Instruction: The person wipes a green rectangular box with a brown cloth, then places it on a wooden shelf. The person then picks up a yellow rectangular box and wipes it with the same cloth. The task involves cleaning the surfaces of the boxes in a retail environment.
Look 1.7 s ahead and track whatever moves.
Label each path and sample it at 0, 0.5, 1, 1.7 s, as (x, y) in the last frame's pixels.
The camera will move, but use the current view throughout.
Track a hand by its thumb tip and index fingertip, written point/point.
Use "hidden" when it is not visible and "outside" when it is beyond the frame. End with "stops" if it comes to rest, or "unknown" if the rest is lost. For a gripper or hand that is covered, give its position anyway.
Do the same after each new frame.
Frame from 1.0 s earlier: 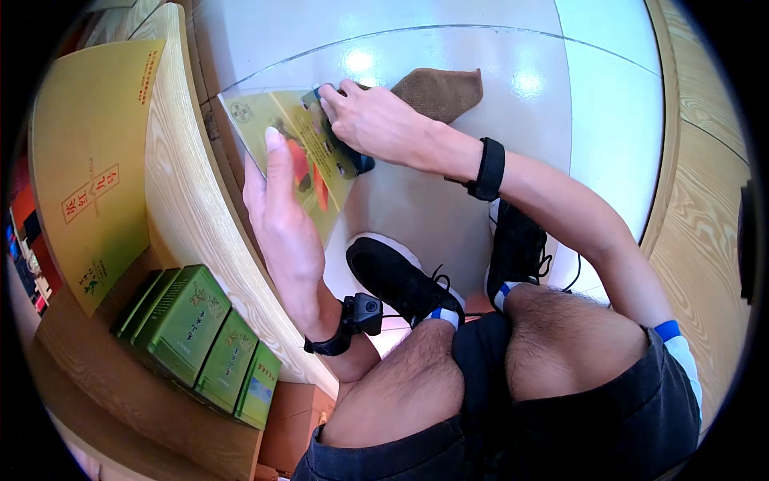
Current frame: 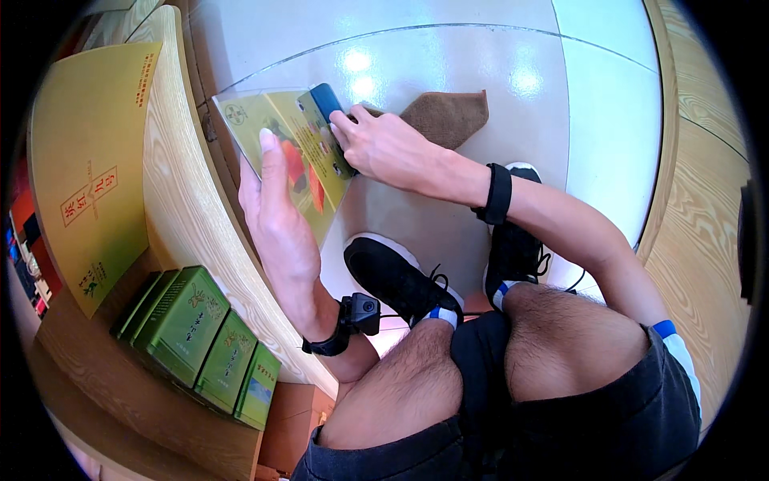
brown cloth: (442, 117) (444, 122) (448, 135) (455, 146)
right hand: (358, 151)/(352, 129) (361, 156)/(354, 134) (369, 174)/(366, 154) (379, 186)/(379, 172)

